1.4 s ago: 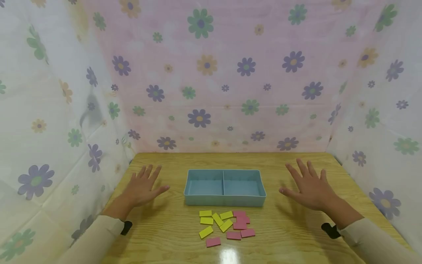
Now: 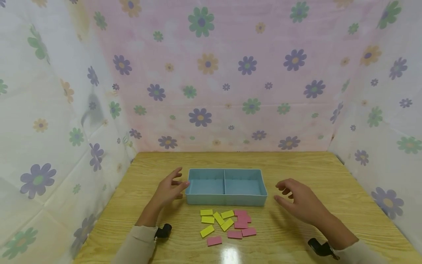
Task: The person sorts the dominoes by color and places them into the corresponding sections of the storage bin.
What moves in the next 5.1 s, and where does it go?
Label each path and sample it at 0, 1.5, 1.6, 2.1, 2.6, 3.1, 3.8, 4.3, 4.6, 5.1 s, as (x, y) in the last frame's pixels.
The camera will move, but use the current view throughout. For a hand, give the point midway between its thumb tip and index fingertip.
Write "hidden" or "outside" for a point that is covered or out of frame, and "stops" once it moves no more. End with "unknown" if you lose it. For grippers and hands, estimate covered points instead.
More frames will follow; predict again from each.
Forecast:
pink domino: (241, 213) (241, 213) (241, 213) (244, 214) (256, 214) (260, 215) stops
pink domino: (245, 219) (245, 219) (245, 219) (244, 220) (254, 220) (257, 221) stops
right hand: (279, 194) (250, 219) (248, 218) (250, 218) (259, 218) (263, 216) (267, 216) stops

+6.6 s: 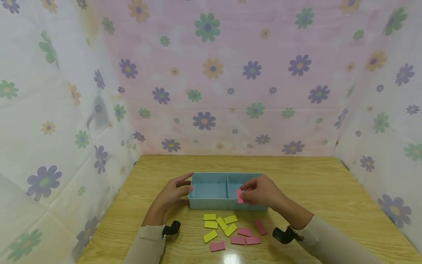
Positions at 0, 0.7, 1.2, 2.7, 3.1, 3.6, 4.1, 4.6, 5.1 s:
pink domino: (240, 196) (227, 185) (219, 181) (198, 182) (197, 186) (195, 192) stops
right hand: (244, 194) (232, 183) (223, 179) (202, 181) (201, 186) (202, 188) (202, 179) (201, 179) (206, 176)

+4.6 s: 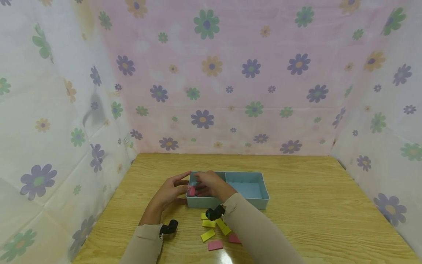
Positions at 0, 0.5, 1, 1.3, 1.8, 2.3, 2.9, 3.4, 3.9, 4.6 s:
right hand: (199, 178) (204, 175) (213, 179) (219, 183) (235, 188) (245, 191) (256, 202) (262, 212) (265, 220) (261, 226)

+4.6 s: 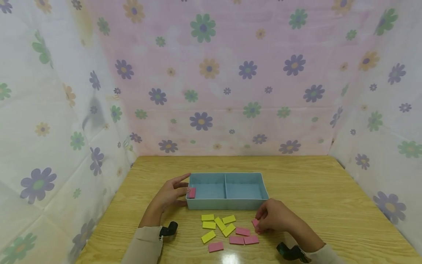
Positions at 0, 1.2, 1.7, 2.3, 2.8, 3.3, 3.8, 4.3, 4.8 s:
pink domino: (257, 225) (255, 226) (254, 226) (252, 220) (252, 216) (253, 208) (248, 196) (242, 191) (236, 184)
right hand: (261, 226) (259, 227) (258, 227) (257, 220) (256, 215) (257, 205) (253, 194) (246, 188) (241, 181)

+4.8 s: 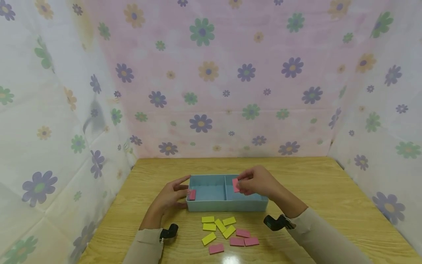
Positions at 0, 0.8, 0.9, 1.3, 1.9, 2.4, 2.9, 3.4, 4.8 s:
pink domino: (236, 186) (224, 181) (223, 181) (217, 181) (205, 185) (201, 187) (202, 189) (201, 190) (198, 193)
right hand: (240, 183) (227, 179) (226, 179) (220, 179) (208, 184) (204, 187) (204, 188) (203, 189) (200, 184)

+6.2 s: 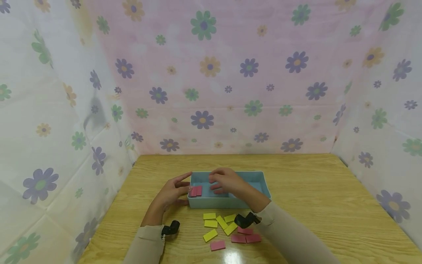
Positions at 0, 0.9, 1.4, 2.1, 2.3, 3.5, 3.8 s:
pink domino: (239, 238) (239, 238) (239, 238) (239, 238) (239, 238) (242, 230) (242, 231)
right hand: (212, 176) (232, 191) (241, 203) (250, 223) (247, 229) (249, 228) (249, 226)

